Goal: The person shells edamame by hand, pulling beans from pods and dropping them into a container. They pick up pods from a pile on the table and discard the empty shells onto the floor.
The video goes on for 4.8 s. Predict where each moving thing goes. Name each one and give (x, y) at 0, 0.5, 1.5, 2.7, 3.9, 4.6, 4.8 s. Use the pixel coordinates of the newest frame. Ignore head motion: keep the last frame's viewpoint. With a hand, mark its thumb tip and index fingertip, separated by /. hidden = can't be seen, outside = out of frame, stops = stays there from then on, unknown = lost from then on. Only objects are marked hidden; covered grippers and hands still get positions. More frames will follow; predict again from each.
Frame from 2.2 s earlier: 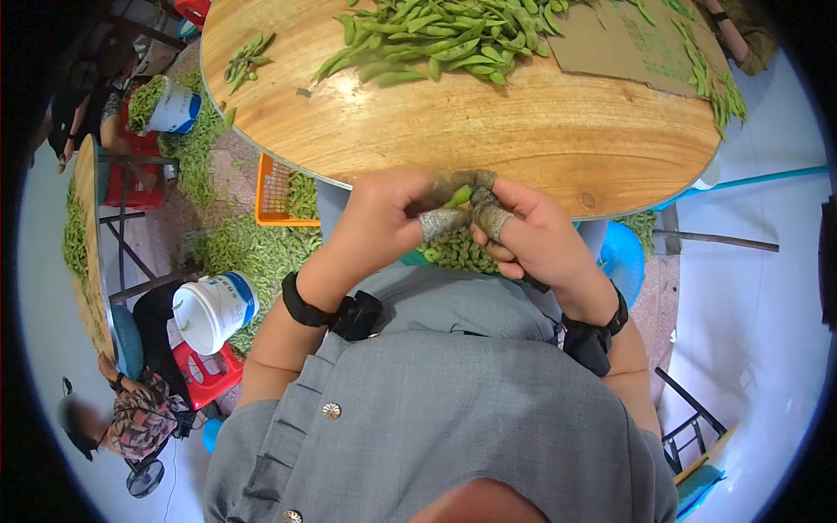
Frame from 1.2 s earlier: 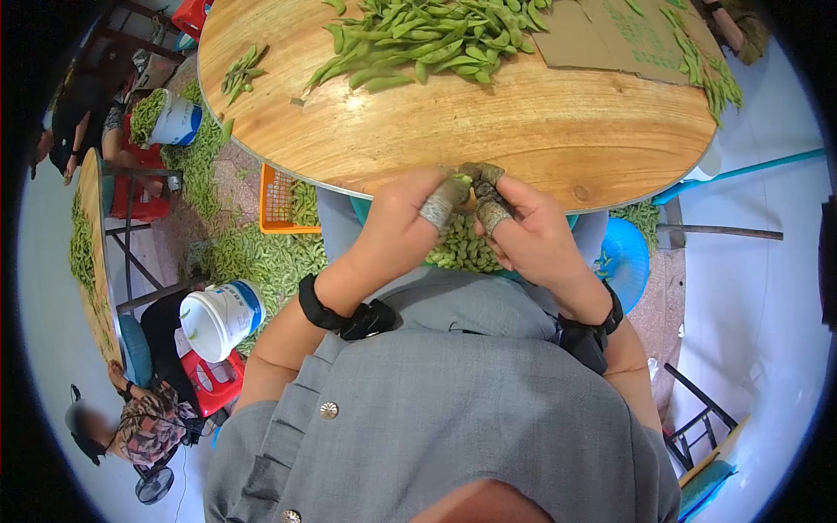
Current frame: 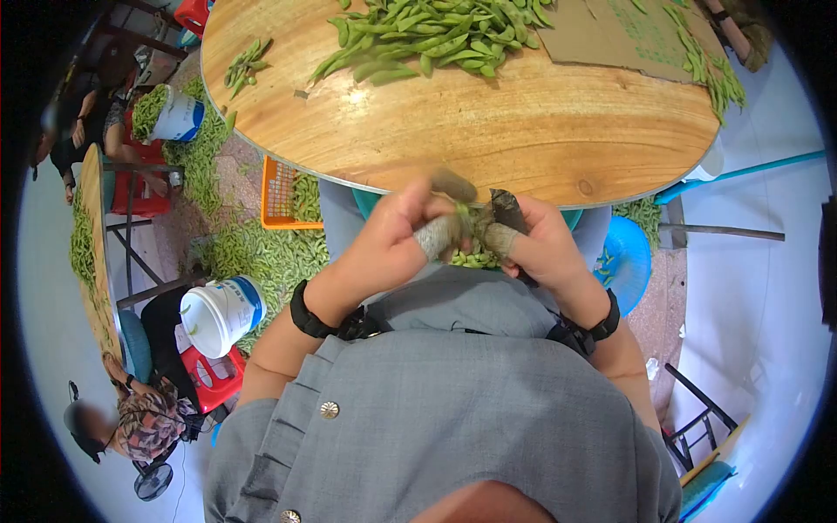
small black-handled knife: (510, 217) (552, 197) (502, 135) (557, 282) (520, 183) (521, 185) (525, 245)
green edamame pod: hidden hidden (457, 132) (470, 189) (485, 193) (468, 195) (475, 195)
left hand: (463, 240)/(472, 206) (367, 132)/(374, 106) (447, 166)/(463, 159) (453, 211)/(478, 213) (475, 213)/(484, 217) (447, 214)/(458, 213) (458, 211)/(470, 217)
right hand: (486, 234)/(480, 232) (531, 202)/(533, 192) (479, 145)/(465, 136) (505, 211)/(471, 180) (504, 195)/(499, 172) (493, 196)/(497, 172) (500, 176)/(486, 173)

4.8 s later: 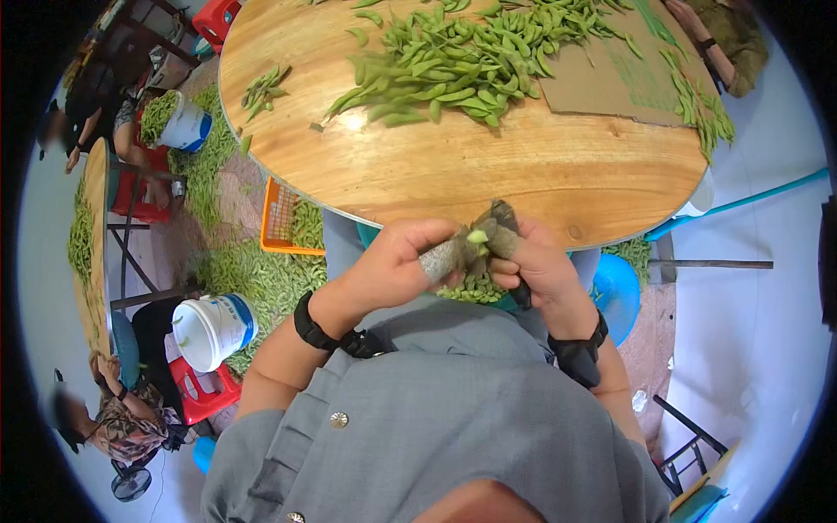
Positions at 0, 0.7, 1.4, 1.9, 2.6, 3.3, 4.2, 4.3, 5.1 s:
small black-handled knife: (518, 285) (492, 222) (472, 177) (500, 217) (504, 225) (513, 235) (486, 253) (478, 251) (494, 206)
green edamame pod: (476, 239) (348, 202) hidden hidden hidden hidden hidden hidden hidden
green edamame pod: hidden hidden (442, 146) (456, 193) (467, 212) (478, 213) (434, 235) (373, 213) hidden
green edamame pod: hidden hidden hidden (434, 152) (434, 152) (434, 152) (434, 152) (434, 152) (441, 201)
left hand: (460, 253)/(470, 259) (340, 220)/(353, 221) (414, 185)/(433, 189) (438, 214)/(457, 207) (449, 230)/(455, 215) (455, 229)/(462, 213) (412, 250)/(419, 234) (359, 229)/(358, 210) (435, 221)/(443, 215)
right hand: (498, 223)/(486, 220) (466, 240)/(474, 223) (476, 178)/(473, 161) (494, 233)/(468, 194) (490, 239)/(464, 210) (499, 247)/(477, 212) (470, 263)/(478, 243) (461, 263)/(467, 239) (472, 214)/(463, 199)

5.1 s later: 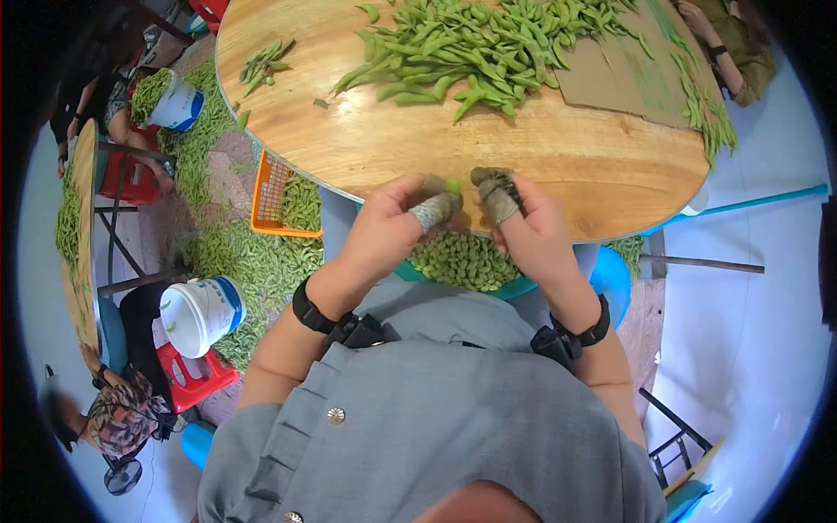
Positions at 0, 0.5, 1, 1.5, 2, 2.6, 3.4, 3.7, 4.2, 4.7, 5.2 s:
small black-handled knife: (511, 195) (497, 216) (504, 218) (542, 302) (520, 229) (487, 108) (517, 202) (515, 211) (527, 292) (545, 296) (480, 241)
green edamame pod: (452, 186) (462, 199) (461, 195) (471, 215) (483, 245) hidden hidden hidden hidden hidden hidden
green edamame pod: hidden hidden hidden hidden hidden (464, 105) (478, 177) (477, 191) (470, 208) (477, 209) (463, 245)
left hand: (450, 207)/(457, 201) (443, 224)/(454, 214) (435, 226)/(449, 209) (447, 219)/(477, 220) (464, 235)/(478, 252) (291, 199)/(277, 189) (462, 201)/(474, 198) (457, 212)/(458, 201) (456, 226)/(448, 215) (453, 222)/(468, 221) (440, 267)/(451, 262)
right hand: (489, 202)/(479, 185) (489, 235)/(471, 193) (498, 237)/(464, 191) (499, 236)/(472, 214) (494, 247)/(489, 235) (491, 109)/(484, 90) (512, 227)/(486, 194) (509, 234)/(478, 201) (492, 230)/(468, 212) (505, 241)/(483, 228) (470, 261)/(487, 240)

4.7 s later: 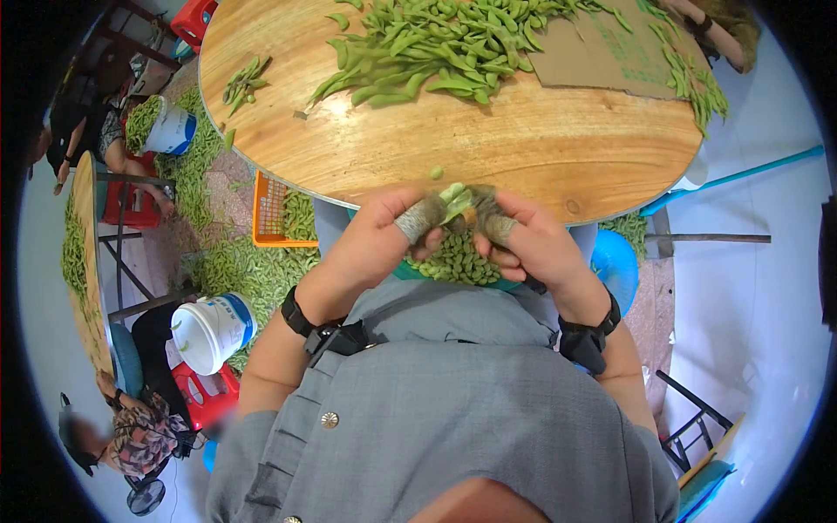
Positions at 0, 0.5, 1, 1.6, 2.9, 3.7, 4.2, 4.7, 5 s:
small black-handled knife: (532, 282) (462, 233) (461, 168) (458, 96) (532, 140) (524, 159) (523, 189) (524, 134) (531, 168)
green edamame pod: (455, 200) (445, 238) (391, 161) hidden hidden hidden hidden hidden hidden
heap of green edamame pods: (421, 56) (421, 56) (421, 56) (421, 56) (421, 56) (421, 56) (421, 56) (470, 46) (473, 57)
left hand: (432, 216)/(448, 213) (424, 261)/(434, 256) (369, 178)/(372, 157) (359, 138)/(357, 130) (341, 85)/(318, 58) (241, 115)/(237, 104) (358, 26)/(353, 18) (403, 65)/(407, 39) (386, 25)/(390, 13)
right hand: (486, 230)/(462, 219) (454, 253)/(468, 230) (433, 223)/(431, 210) (457, 107)/(458, 91) (511, 141)/(515, 128) (507, 165)/(508, 146) (500, 189)/(502, 169) (513, 135)/(522, 122) (511, 167)/(517, 152)

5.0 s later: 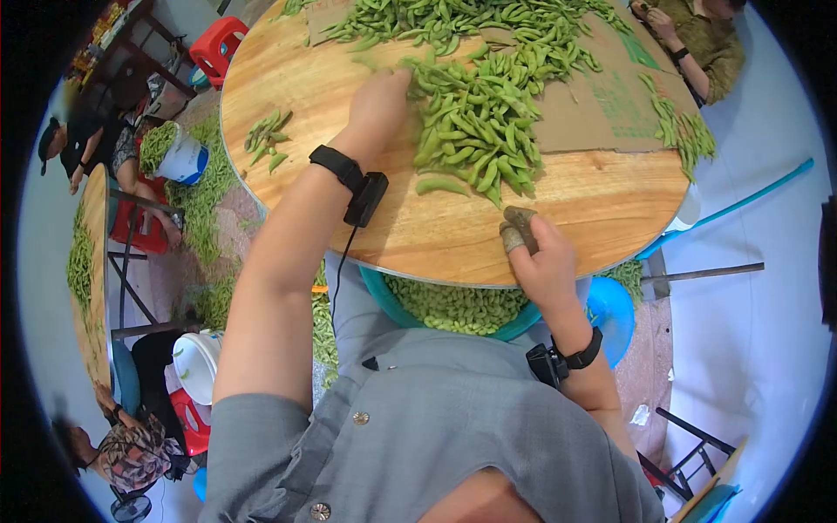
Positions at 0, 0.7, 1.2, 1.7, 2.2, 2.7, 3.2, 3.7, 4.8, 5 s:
small black-handled knife: (526, 234) (521, 279) (517, 253) (504, 272) (504, 274) (524, 332) (531, 348) (501, 290) (467, 221) (460, 208)
yellowish edamame pod: hidden (465, 272) (476, 267) (474, 250) (474, 259) (481, 259) (473, 284) (476, 295) hidden hidden
long curved edamame pod: (442, 184) (442, 184) (442, 184) (442, 184) (442, 184) (442, 184) (442, 184) (442, 184) (437, 211) (436, 216)
left hand: (400, 94)/(404, 81) (464, 269)/(489, 247) (456, 259)/(463, 264) (467, 275)/(475, 281) (464, 275)/(463, 265) (461, 288)/(465, 275) (458, 276)/(473, 286) (449, 316)/(462, 305) (346, 262)/(340, 237) (429, 252)/(432, 238)
right hand: (509, 235)/(514, 220) (511, 239)/(502, 250) (496, 265)/(488, 248) (499, 291)/(477, 265) (493, 287)/(471, 264) (493, 275)/(474, 263) (500, 290)/(480, 271) (484, 311)/(494, 283) (437, 199)/(438, 186) (438, 231)/(445, 219)

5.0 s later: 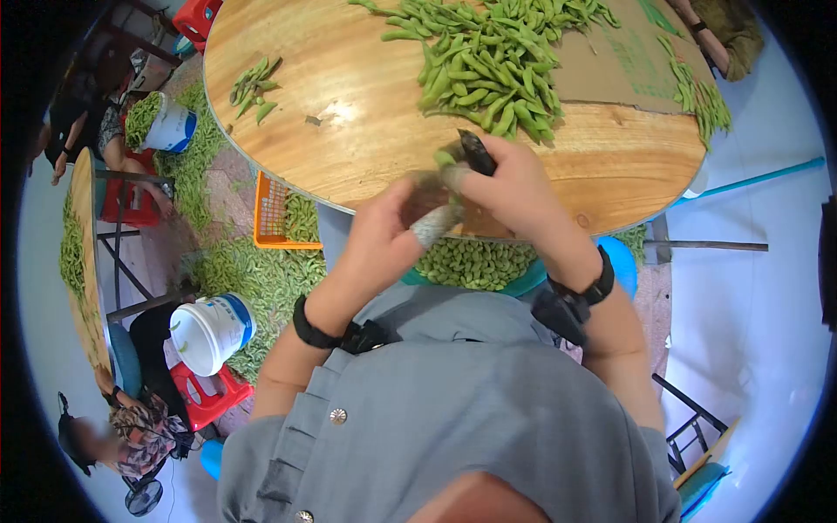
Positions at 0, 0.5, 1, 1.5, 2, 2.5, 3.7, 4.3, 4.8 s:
small black-handled knife: (476, 153) (515, 212) (549, 304) (549, 308) (547, 305) (516, 247) (510, 248) (532, 135) (516, 203)
long curved edamame pod: (446, 162) (470, 195) (476, 229) (483, 232) (490, 215) (488, 259) (462, 249) (358, 210) hidden
left hand: (441, 202)/(444, 185) (463, 221)/(475, 214) (456, 254)/(459, 248) (476, 252)/(482, 234) (473, 228)/(486, 223) (467, 286)/(477, 271) (435, 258)/(437, 257) (348, 246)/(355, 238) (415, 236)/(418, 218)
right hand: (451, 177)/(458, 164) (512, 230)/(485, 202) (506, 249)/(475, 216) (509, 244)/(484, 230) (514, 245)/(493, 217) (499, 273)/(506, 252) (493, 269)/(501, 252) (528, 147)/(536, 125) (483, 222)/(476, 207)

